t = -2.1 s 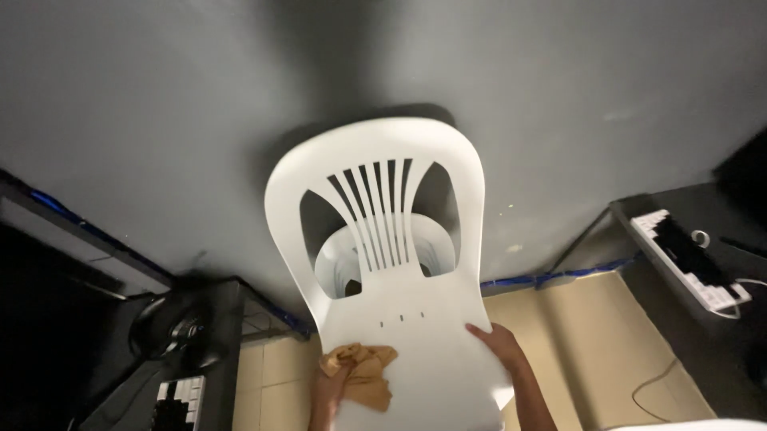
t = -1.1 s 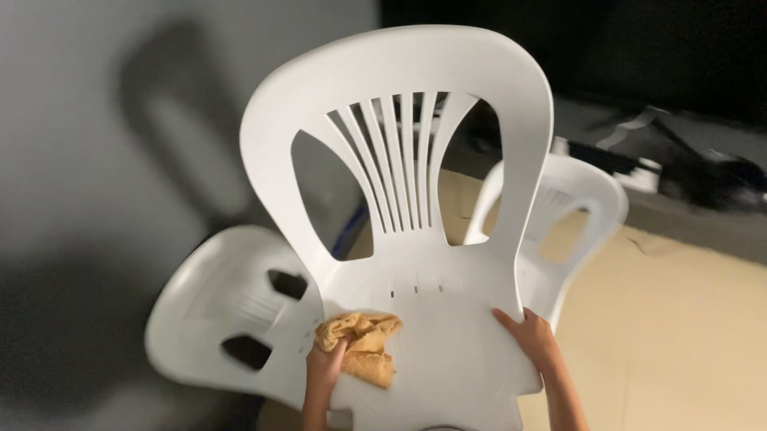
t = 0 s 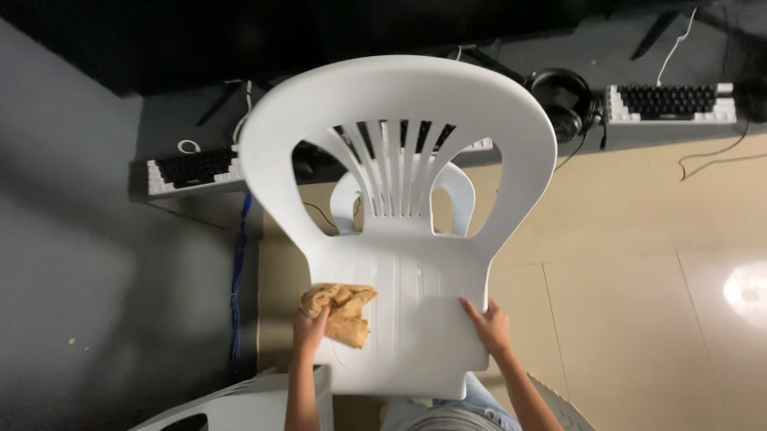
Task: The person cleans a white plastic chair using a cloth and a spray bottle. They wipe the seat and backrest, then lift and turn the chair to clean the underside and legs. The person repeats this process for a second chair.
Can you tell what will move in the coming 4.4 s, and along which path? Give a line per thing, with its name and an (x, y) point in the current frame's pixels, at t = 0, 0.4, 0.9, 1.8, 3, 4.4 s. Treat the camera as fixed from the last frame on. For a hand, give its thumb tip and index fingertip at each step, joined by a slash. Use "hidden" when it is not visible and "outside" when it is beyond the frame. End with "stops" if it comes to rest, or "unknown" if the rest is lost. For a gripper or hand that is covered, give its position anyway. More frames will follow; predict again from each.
white plastic chair: (398, 237) (407, 240) (413, 260) (400, 247) stops
tan cleaning cloth: (342, 311) (364, 302) (373, 318) (312, 371) outside outside
left hand: (329, 307)/(325, 303) (352, 297)/(350, 297) (366, 305)/(364, 298) (320, 385)/(312, 358) outside outside
right hand: (465, 304)/(475, 305) (465, 283)/(476, 287) (466, 306)/(473, 304) (315, 358)/(306, 344) outside outside

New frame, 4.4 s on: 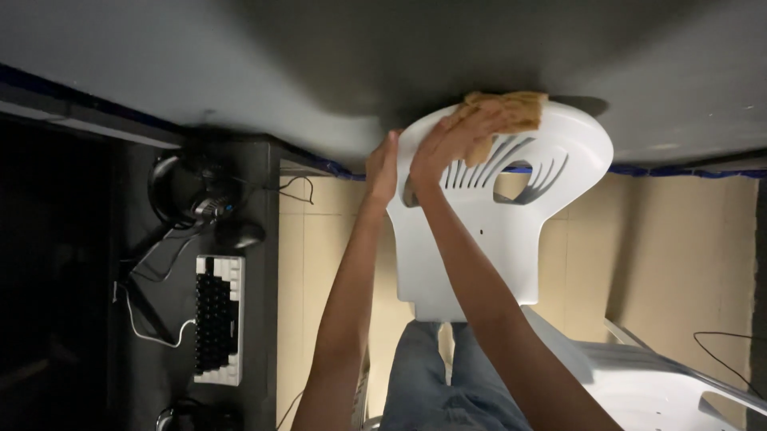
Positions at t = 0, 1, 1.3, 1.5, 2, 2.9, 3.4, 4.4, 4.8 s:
tan cleaning cloth: (501, 117) (405, 134) (393, 193) (399, 211) (450, 216) (413, 261) (482, 261) (504, 256) (529, 218)
left hand: (391, 133)/(402, 133) (344, 204)/(367, 187) (360, 219)/(368, 205) (382, 227)/(381, 220) (421, 257)/(416, 248) (408, 271)/(388, 260) (460, 298)/(457, 266) (499, 297)/(499, 266) (515, 257)/(511, 226)
right hand: (448, 118)/(490, 110) (385, 165)/(393, 139) (374, 214)/(371, 201) (384, 232)/(385, 218) (442, 233)/(454, 214) (397, 280)/(397, 254) (465, 269)/(467, 240) (502, 280)/(509, 259) (543, 231)/(532, 215)

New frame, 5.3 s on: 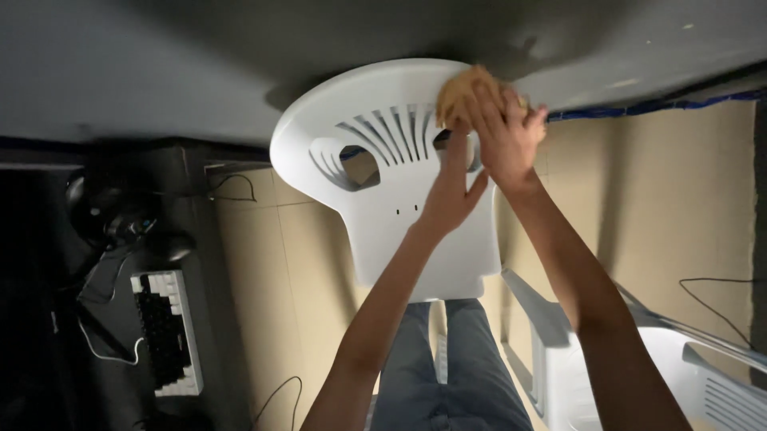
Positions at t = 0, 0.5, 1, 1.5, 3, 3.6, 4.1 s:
white plastic chair: (407, 180) (407, 180) (407, 180) (407, 180) (413, 184) (407, 188) (415, 202)
tan cleaning cloth: (470, 98) (408, 117) (420, 154) (408, 174) (382, 238) (375, 251) (361, 279)
left hand: (486, 175)/(462, 127) (395, 170)/(356, 143) (399, 190)/(373, 163) (406, 221)/(385, 199) (376, 240)/(349, 236) (364, 252)/(343, 249) (341, 282)/(321, 266)
right hand: (482, 125)/(473, 99) (372, 136)/(341, 124) (394, 159)/(376, 162) (398, 192)/(383, 176) (470, 222)/(494, 218) (471, 235)/(489, 227) (503, 289)/(528, 275)

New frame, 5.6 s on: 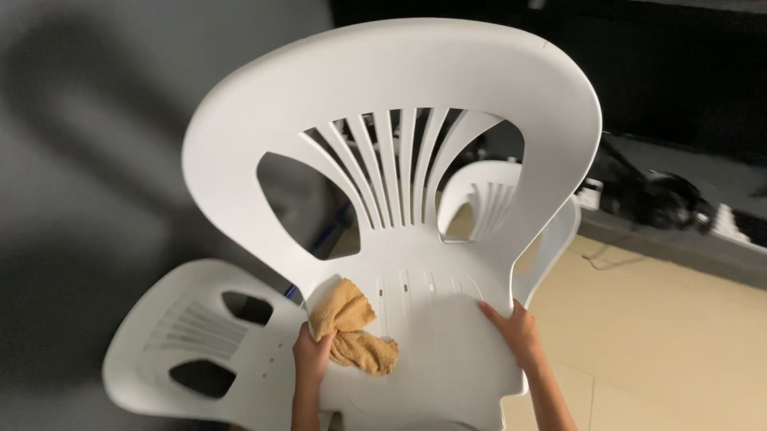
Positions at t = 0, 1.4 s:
white plastic chair: (401, 245) (418, 282)
tan cleaning cloth: (350, 328) (374, 328)
left hand: (333, 327)/(319, 323) (364, 319)/(352, 319)
right hand: (481, 305)/(498, 303) (468, 323)/(482, 327)

